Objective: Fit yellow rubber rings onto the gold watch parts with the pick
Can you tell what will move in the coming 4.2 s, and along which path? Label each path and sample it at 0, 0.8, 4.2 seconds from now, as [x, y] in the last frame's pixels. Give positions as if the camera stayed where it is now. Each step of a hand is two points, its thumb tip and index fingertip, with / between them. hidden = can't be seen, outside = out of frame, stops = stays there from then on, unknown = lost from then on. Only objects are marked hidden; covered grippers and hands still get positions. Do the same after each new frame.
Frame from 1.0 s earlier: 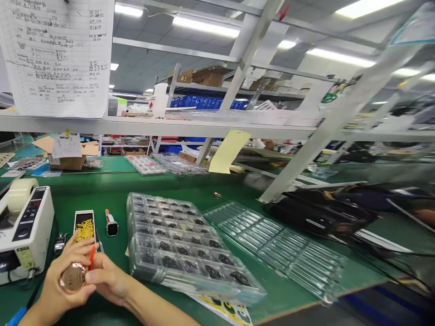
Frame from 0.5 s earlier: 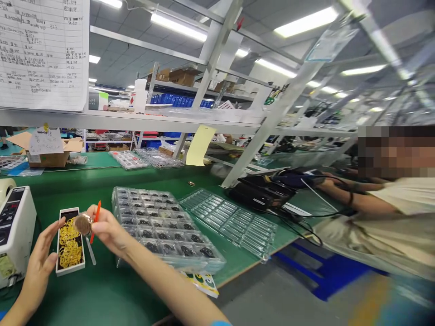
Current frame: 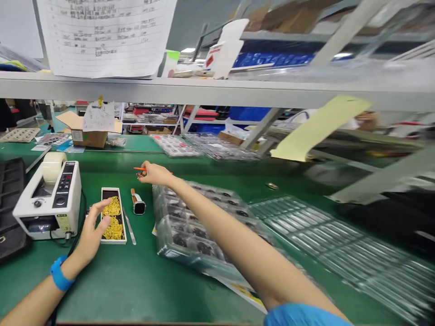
orange pick: [140, 169] [153, 192] [162, 165]
gold watch case: [141, 176] [131, 181] [155, 178]
left hand: [109, 215]/[111, 203] [114, 217]/[116, 212] unknown
right hand: [139, 178]/[141, 172] [144, 197]/[143, 193] [154, 170]/[155, 173]

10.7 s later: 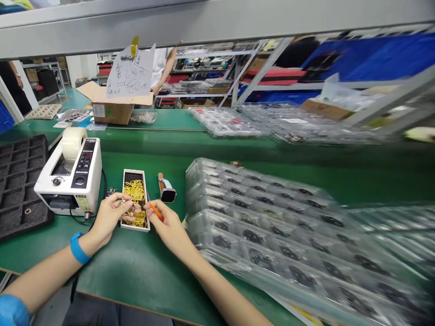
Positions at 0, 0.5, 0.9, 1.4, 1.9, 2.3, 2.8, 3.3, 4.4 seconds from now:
orange pick: [156, 211] [253, 240] [334, 192] [311, 195] [237, 201] [167, 201] [165, 207] [158, 209] [151, 220]
gold watch case: [132, 210] [126, 205] [126, 205] [126, 208] [132, 205] [135, 205] [140, 207] [139, 210] [134, 209]
dark round watch cover: hidden hidden hidden hidden hidden [141, 201] [140, 207] [139, 210] hidden
left hand: [135, 202]/[130, 200] [129, 197]/[128, 195] [127, 195]/[129, 194] [128, 200]/[129, 196] [135, 210]/[135, 194] [138, 208]/[139, 195] [142, 212]/[144, 199] [144, 214]/[141, 204] [134, 210]/[134, 212]
right hand: [144, 209]/[144, 214] [241, 215]/[228, 213] [322, 195]/[331, 196] [307, 201]/[316, 202] [215, 191]/[212, 197] [146, 201]/[148, 207] [146, 205]/[146, 212] [144, 208]/[143, 214] [142, 211]/[143, 212]

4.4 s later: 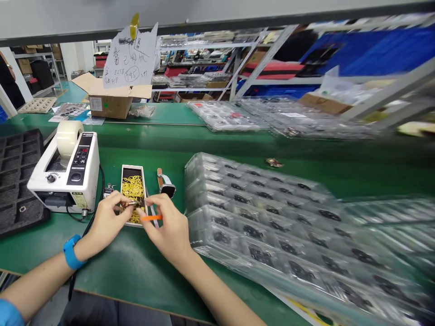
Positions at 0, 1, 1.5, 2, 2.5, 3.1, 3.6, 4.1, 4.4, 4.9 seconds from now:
orange pick: [152, 218] [159, 225] [156, 224] [158, 223] [167, 212] [156, 221] [159, 219] [154, 216] [151, 217] [150, 217]
gold watch case: [133, 206] [131, 212] [130, 211] [132, 217] [131, 206] [127, 215] [127, 217] [136, 217] [134, 214] [128, 216]
left hand: [133, 207]/[134, 209] [139, 217]/[141, 206] [139, 215]/[137, 206] [141, 215]/[133, 214] [136, 204]/[132, 211] [119, 231]/[129, 215] [61, 198]/[63, 206] [126, 209]/[120, 222] [129, 214]/[126, 225] [129, 217]/[125, 226]
right hand: [142, 209]/[143, 210] [143, 213]/[138, 210] [142, 212]/[140, 211] [140, 212]/[139, 221] [147, 199]/[152, 218] [135, 211]/[143, 222] [136, 216]/[139, 222] [144, 211]/[146, 217] [142, 214]/[145, 222] [140, 216]/[142, 223]

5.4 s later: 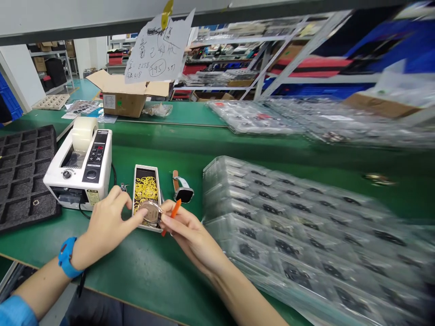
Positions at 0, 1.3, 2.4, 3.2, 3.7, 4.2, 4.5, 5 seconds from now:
orange pick: [172, 216] [177, 155] outside [235, 312] [117, 186] [117, 193] [121, 189] [125, 203]
gold watch case: [151, 213] hidden [208, 157] stops
metal tally counter: [124, 189] [124, 189] [124, 189] [115, 198] [115, 204] [120, 213] stops
left hand: [139, 207]/[132, 215] [141, 210]/[145, 203] [115, 199]/[121, 184] [112, 206]/[115, 203] [113, 212]/[117, 212] [115, 219]/[120, 220] [114, 215]/[118, 207] [116, 214]/[117, 202]
right hand: [161, 214]/[162, 222] [175, 161]/[180, 164] outside/[332, 313] [221, 280]/[204, 271] [111, 192]/[117, 197] [122, 196]/[123, 201] [123, 192]/[124, 196] [131, 200]/[118, 196]

